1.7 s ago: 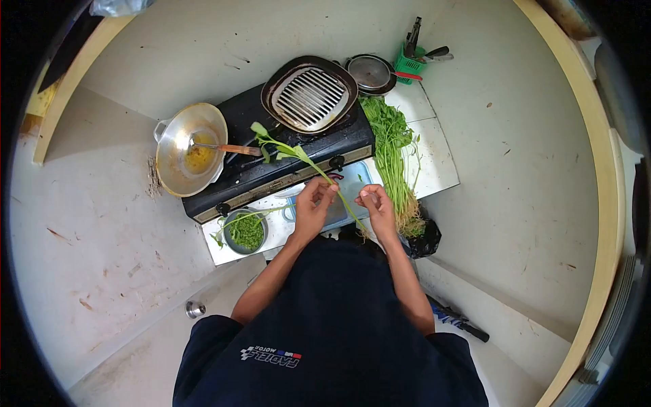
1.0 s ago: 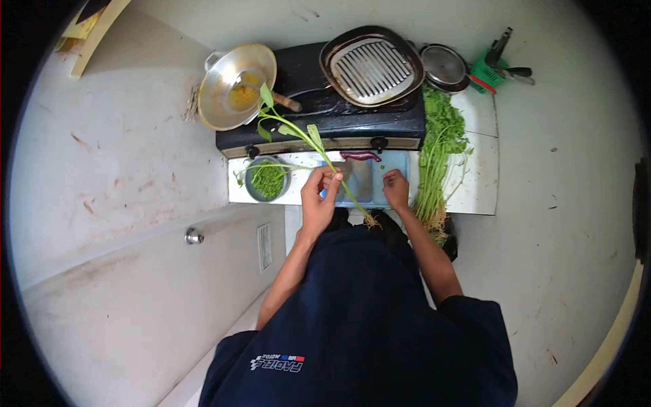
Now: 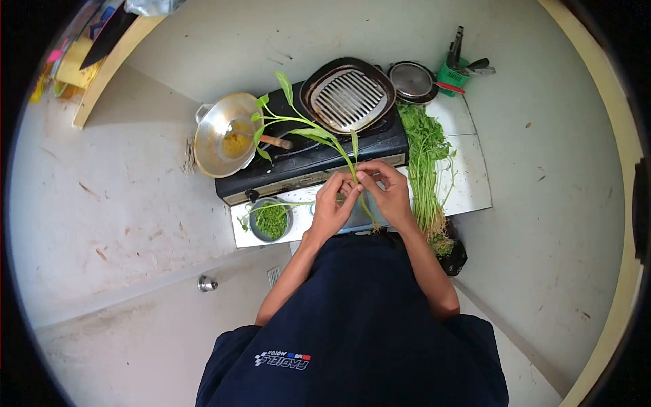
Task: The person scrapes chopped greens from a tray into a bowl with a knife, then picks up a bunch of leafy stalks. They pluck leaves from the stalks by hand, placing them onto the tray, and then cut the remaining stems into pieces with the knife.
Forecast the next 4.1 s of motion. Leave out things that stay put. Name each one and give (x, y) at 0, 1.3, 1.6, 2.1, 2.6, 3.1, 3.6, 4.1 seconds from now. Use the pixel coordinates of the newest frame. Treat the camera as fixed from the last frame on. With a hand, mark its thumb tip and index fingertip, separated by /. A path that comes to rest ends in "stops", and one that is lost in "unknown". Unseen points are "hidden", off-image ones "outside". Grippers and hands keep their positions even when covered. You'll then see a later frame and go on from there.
leafy water spinach stalk with roots: (346, 159) (355, 171) (342, 170) (338, 164) (365, 158) (383, 168) (380, 175) (359, 174)
small pale green leaf: (355, 144) (393, 177) (393, 179) (393, 181) hidden hidden hidden hidden
left hand: (361, 188)/(356, 180) (363, 183)/(366, 180) (350, 182)/(349, 175) (347, 178)/(345, 171) (373, 181)/(370, 173) (379, 179)/(382, 172) (376, 181)/(380, 177) (358, 182)/(360, 177)
right hand: (361, 174)/(358, 169) (400, 193)/(402, 191) (407, 196)/(408, 195) (395, 195)/(399, 192) (388, 163)/(386, 155) (386, 174)/(388, 167) (386, 180)/(387, 175) (394, 179)/(394, 177)

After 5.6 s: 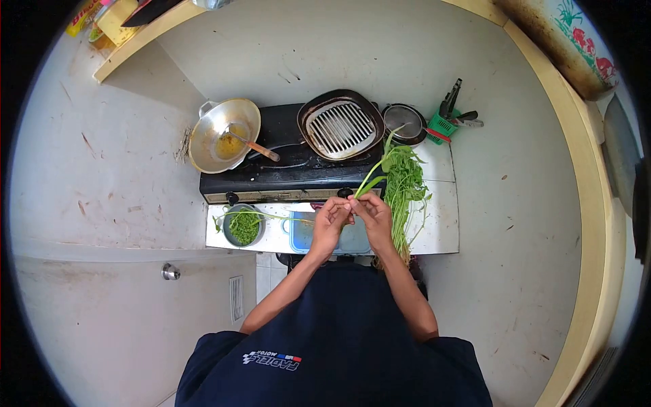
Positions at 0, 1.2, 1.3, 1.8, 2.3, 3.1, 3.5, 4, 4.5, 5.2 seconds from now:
leafy water spinach stalk with roots: (354, 199) (343, 198) (343, 197) (337, 195) (350, 207) (324, 200) (324, 201) (340, 208) (336, 213) (343, 220)
long green leaf: hidden hidden hidden hidden hidden hidden hidden hidden (373, 200) (378, 225)
left hand: (348, 206)/(351, 205) (341, 203)/(343, 203) (340, 204)/(343, 203) (336, 202)/(337, 200) (347, 217)/(347, 208) (322, 210)/(327, 203) (321, 207)/(327, 202) (335, 217)/(338, 211) (336, 204)/(340, 199) (346, 209)/(349, 207)
right hand: (353, 203)/(353, 201) (347, 207)/(349, 206) (347, 209)/(349, 207) (349, 210)/(352, 210) (353, 212)/(355, 210) (368, 231)/(373, 231) (361, 222)/(371, 220) (352, 186)/(353, 181) (345, 200)/(346, 194) (354, 207)/(354, 202)

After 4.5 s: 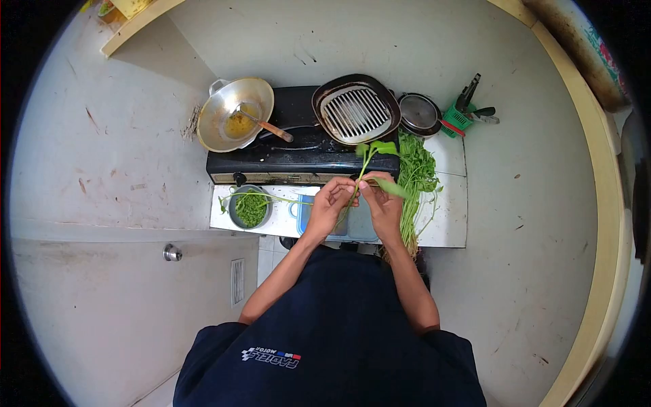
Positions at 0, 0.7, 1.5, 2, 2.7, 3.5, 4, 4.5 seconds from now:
long green leaf: (391, 187) (394, 213) (388, 197) (366, 206) hidden hidden hidden hidden
broad green leaf: hidden hidden hidden hidden (386, 191) (378, 204) (374, 203) (374, 200)
left hand: (352, 189)/(356, 184) (362, 194)/(365, 193) (342, 185)/(347, 180) (339, 183)/(345, 180) (357, 190)/(365, 189) (355, 182)/(356, 181) (358, 180)/(359, 178) (360, 178)/(363, 176)
right hand: (362, 185)/(363, 179) (371, 192)/(371, 188) (381, 210)/(383, 209) (373, 222)/(377, 220) (371, 184)/(370, 179) (363, 189)/(367, 182) (364, 188)/(368, 180) (368, 186)/(371, 176)

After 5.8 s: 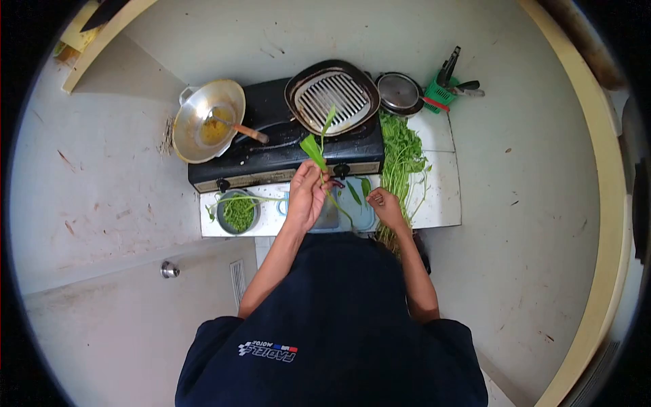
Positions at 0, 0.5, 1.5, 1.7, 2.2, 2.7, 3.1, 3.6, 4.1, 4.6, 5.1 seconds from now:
leafy water spinach stalk with roots: (334, 198) (329, 205) (349, 199) (348, 197) (347, 196) (333, 201) (328, 205) (336, 200) (339, 201) (341, 202) (329, 203)
broad green leaf: hidden hidden (372, 163) (371, 168) (379, 176) (375, 171) (364, 188) hidden hidden hidden (362, 194)
pointed green leaf: hidden hidden hidden hidden hidden hidden hidden (369, 171) (376, 181) (372, 192) (364, 167)
left hand: (316, 165)/(321, 162) (310, 173)/(315, 167) (346, 190)/(348, 185) (343, 184)/(348, 182) (344, 180)/(347, 179) (335, 180)/(339, 177) (322, 180)/(326, 176) (343, 184)/(347, 181) (354, 194)/(356, 190) (345, 187)/(349, 182) (323, 176)/(327, 175)
right hand: (368, 198)/(371, 196) (365, 210)/(368, 207) (358, 181)/(357, 175) (358, 183)/(358, 178) (365, 187)/(366, 182) (373, 187)/(373, 188) (368, 202)/(369, 199) (361, 183)/(355, 177) (362, 184)/(360, 180) (357, 188)/(357, 183) (367, 184)/(367, 185)

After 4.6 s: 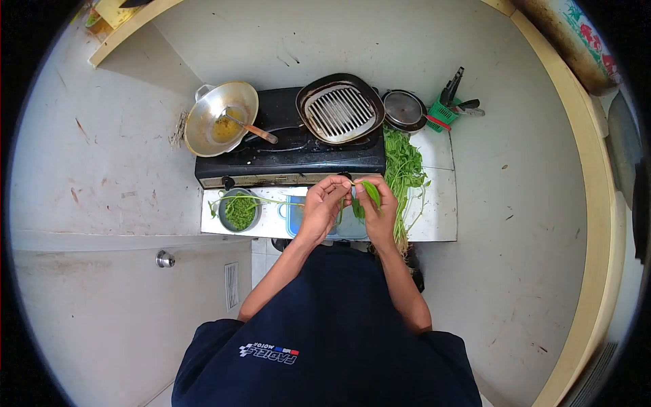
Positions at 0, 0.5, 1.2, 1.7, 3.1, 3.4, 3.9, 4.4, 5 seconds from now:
leafy water spinach stalk with roots: (341, 209) (329, 208) (298, 203) (280, 201) (272, 215) stops
leafy water spinach stalk with roots: (264, 200) (264, 200) (264, 200) (264, 200) (239, 191) (235, 184) (195, 167) (229, 134) (310, 143)
pointed green leaf: (371, 192) (366, 174) (362, 199) hidden hidden hidden hidden hidden hidden
left hand: (347, 186)/(350, 182) (326, 174)/(330, 174) (258, 173)/(262, 172) (224, 195)/(225, 195) (213, 199)/(217, 198) (226, 221)/(233, 225) (221, 188)/(230, 182) (246, 180)/(250, 174) (311, 186)/(318, 178)
right hand: (358, 187)/(357, 183) (367, 190)/(367, 191) (334, 224)/(331, 219) (323, 211)/(326, 209) (273, 205)/(273, 198) (259, 196)/(258, 191) (230, 196)/(231, 192) (251, 182)/(252, 173) (320, 190)/(321, 186)

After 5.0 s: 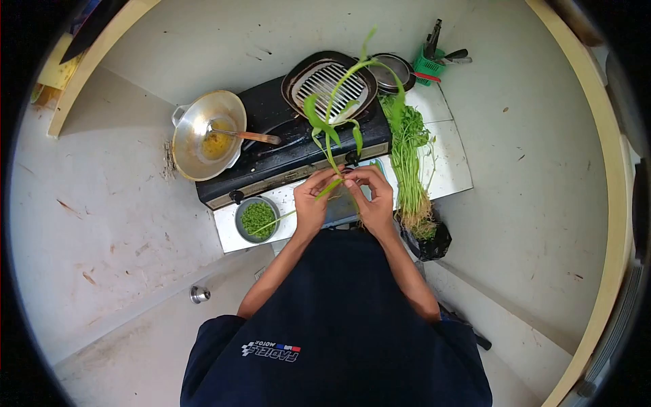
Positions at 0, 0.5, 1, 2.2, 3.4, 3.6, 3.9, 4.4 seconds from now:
leafy water spinach stalk with roots: (328, 137) (337, 159) (321, 163) (380, 144) (408, 141) (402, 143) (394, 146) (395, 146)
left hand: (338, 180)/(341, 169) (331, 179)/(323, 165) (323, 189)/(315, 181) (363, 185)/(357, 172) (380, 168)/(381, 162) (375, 168)/(378, 161) stops
right hand: (349, 182)/(348, 177) (379, 180)/(379, 180) (363, 192)/(363, 190) (368, 168)/(368, 158) (390, 172)/(392, 168) stops

